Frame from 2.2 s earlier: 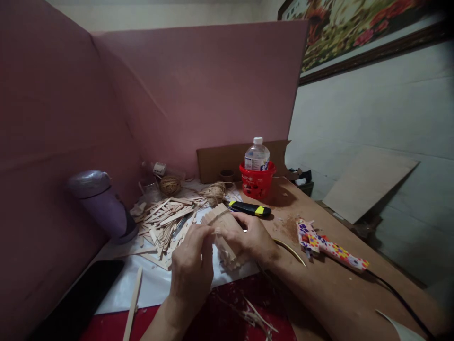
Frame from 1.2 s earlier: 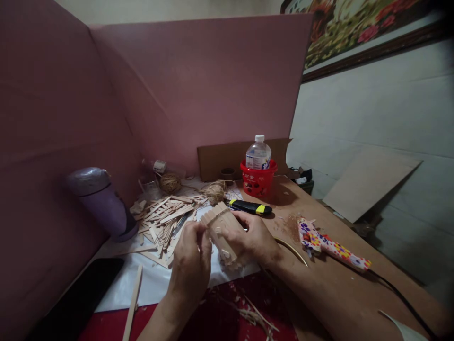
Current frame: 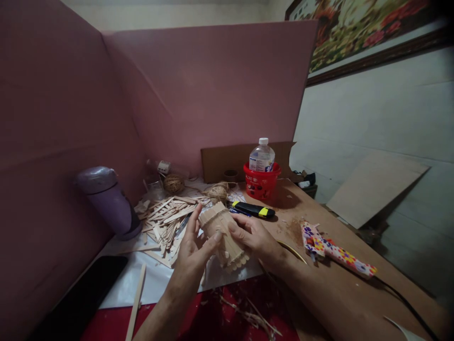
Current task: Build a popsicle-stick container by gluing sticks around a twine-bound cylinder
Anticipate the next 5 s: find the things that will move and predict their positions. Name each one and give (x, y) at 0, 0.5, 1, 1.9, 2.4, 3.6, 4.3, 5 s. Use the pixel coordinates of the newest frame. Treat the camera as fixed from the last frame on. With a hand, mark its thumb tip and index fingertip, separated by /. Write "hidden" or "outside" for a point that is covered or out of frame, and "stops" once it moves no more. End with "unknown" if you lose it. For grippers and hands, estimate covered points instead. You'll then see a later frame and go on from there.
left hand: (220, 228)/(202, 204) (220, 228)/(202, 204) (218, 227)/(205, 207) (218, 226)/(206, 209) (219, 228)/(206, 208) (221, 230)/(205, 208) (223, 229)/(205, 210) (223, 228)/(214, 214)
right hand: (226, 225)/(216, 218) (226, 225)/(216, 219) (230, 216)/(216, 220) (227, 222)/(219, 217) (223, 233)/(219, 215) (222, 232)/(220, 214) (226, 234)/(224, 215) (226, 229)/(226, 218)

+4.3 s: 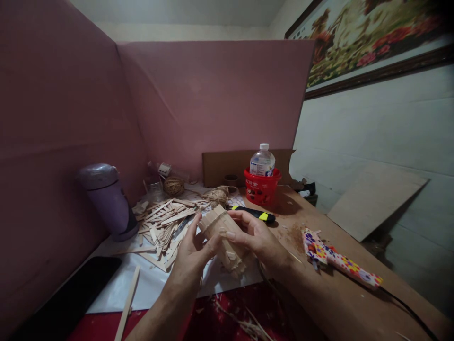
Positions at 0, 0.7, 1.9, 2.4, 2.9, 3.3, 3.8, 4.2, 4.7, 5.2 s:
popsicle-stick container with twine bands: (224, 240) (223, 242) (221, 241) (220, 238) (223, 244) (221, 243) (223, 244) (229, 249) (233, 255) (232, 257)
floral-patterned hot glue gun: (333, 257) (333, 257) (333, 257) (333, 257) (335, 257) (332, 254) (350, 228) (330, 233) (277, 242) (273, 240)
left hand: (222, 229)/(204, 211) (222, 228)/(213, 215) (224, 233)/(216, 218) (223, 229)/(214, 217) (222, 232)/(214, 221) (220, 231)/(211, 221) (223, 233)/(213, 221) (231, 236)/(222, 222) (233, 239)/(225, 224) (232, 239)/(225, 226)
right hand: (225, 234)/(223, 216) (226, 229)/(225, 220) (229, 236)/(226, 236) (226, 233)/(222, 229) (341, 256)/(326, 238) (348, 269)/(321, 242) (352, 244)/(343, 239) (327, 246)/(341, 279) (272, 256)/(260, 250) (266, 258)/(254, 239)

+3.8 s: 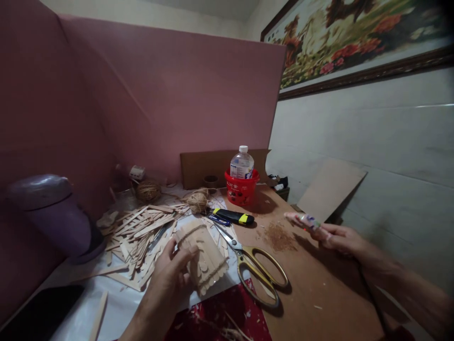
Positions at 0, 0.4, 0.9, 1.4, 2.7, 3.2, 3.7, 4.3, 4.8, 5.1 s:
popsicle-stick container with twine bands: (202, 256) (208, 261) (212, 267) (211, 269) (211, 268) (211, 267) (211, 268) (211, 267) (204, 258) (204, 255)
floral-patterned hot glue gun: (314, 226) (297, 237) (251, 253) (247, 251) (248, 251) (246, 251) (245, 250) (247, 238) (294, 210) (288, 240)
left hand: (202, 246)/(192, 232) (209, 249)/(201, 232) (211, 252)/(204, 234) (210, 251)/(204, 236) (211, 246)/(202, 237) (209, 246)/(205, 237) (212, 246)/(202, 234) (211, 246)/(203, 235) (204, 245)/(196, 233) (201, 244)/(193, 229)
right hand: (315, 240)/(308, 235) (295, 250)/(306, 278) (248, 269)/(237, 262) (243, 270)/(231, 251) (242, 268)/(225, 247) (243, 266)/(225, 245) (243, 264)/(224, 248) (245, 254)/(238, 263) (291, 220)/(286, 220) (293, 246)/(287, 238)

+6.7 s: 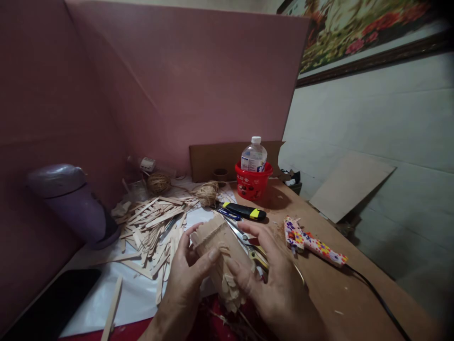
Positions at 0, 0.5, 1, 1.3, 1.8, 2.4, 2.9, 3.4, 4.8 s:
popsicle-stick container with twine bands: (221, 260) (221, 262) (223, 265) (224, 266) (222, 265) (221, 269) (224, 271) stops
left hand: (219, 245)/(207, 224) (218, 245)/(205, 223) (221, 248)/(209, 225) (222, 256)/(203, 222) (224, 251)/(204, 223) (221, 252)/(204, 224) (227, 256)/(210, 230) (225, 252)/(209, 227) (225, 251)/(210, 227)
right hand: (231, 256)/(235, 229) (224, 257)/(223, 228) (228, 256)/(224, 230) (230, 256)/(227, 230) (228, 257)/(226, 235) (229, 259)/(226, 238) (232, 259)/(229, 242) (231, 258)/(228, 238) (235, 259)/(232, 242)

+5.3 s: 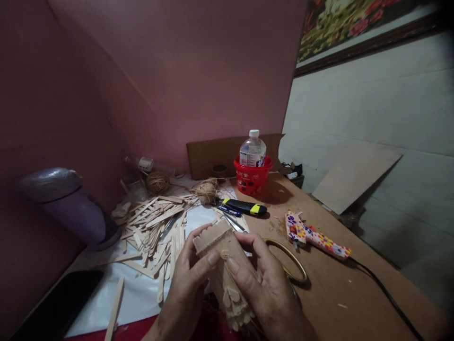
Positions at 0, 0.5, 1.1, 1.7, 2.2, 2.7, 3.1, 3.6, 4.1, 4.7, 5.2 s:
left hand: (219, 247)/(215, 229) (221, 262)/(213, 226) (221, 257)/(214, 226) (222, 259)/(216, 227) (223, 260)/(215, 227) (223, 262)/(216, 228) (223, 262)/(216, 228) (222, 256)/(217, 227) stops
right hand: (228, 257)/(228, 240) (229, 264)/(225, 236) (232, 264)/(224, 237) (233, 266)/(225, 238) (233, 268)/(226, 240) (233, 267)/(227, 239) (233, 266)/(227, 240) (232, 267)/(227, 242) (234, 265)/(228, 242) stops

